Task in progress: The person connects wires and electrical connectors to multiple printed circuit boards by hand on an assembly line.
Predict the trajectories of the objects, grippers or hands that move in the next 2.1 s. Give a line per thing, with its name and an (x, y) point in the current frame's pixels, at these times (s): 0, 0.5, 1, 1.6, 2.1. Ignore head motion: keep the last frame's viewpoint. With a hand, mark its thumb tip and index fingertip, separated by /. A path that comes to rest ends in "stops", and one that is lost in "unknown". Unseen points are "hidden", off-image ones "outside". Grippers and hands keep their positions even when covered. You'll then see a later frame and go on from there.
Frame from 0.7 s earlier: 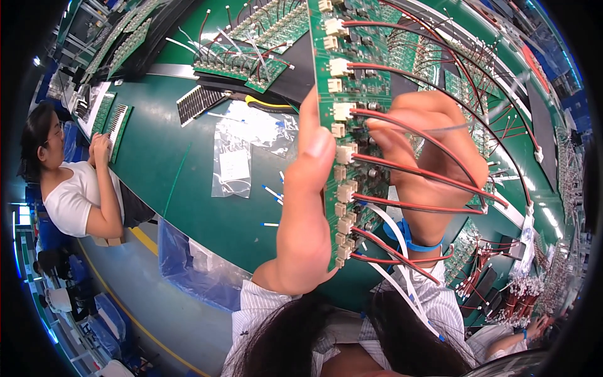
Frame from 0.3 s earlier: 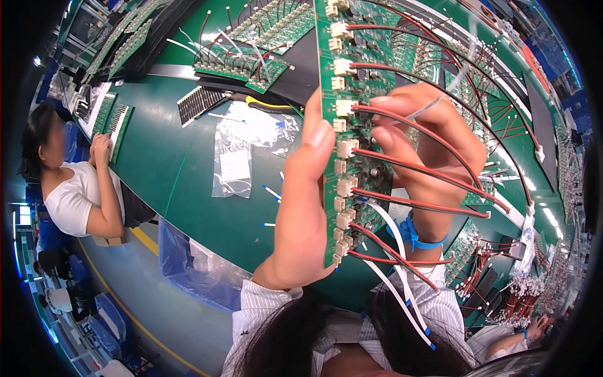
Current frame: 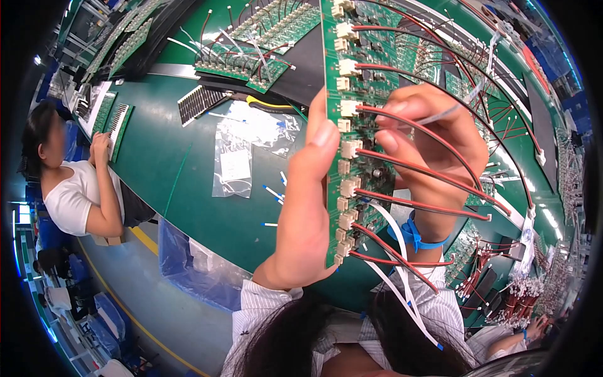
green circuit board panel with red and black wires: (359, 113) (363, 115) (364, 118) (371, 116) (374, 119)
white flat ribbon cable: (456, 107) (438, 89) (459, 123) (462, 102) (463, 114)
left hand: (301, 148)/(370, 96) (329, 127)/(356, 80) (331, 130)/(358, 90) (344, 129)/(360, 83) (351, 127)/(367, 80)
right hand: (373, 140)/(404, 110) (370, 139)/(444, 119) (370, 137)/(443, 131) (366, 138)/(438, 125) (371, 136)/(425, 106)

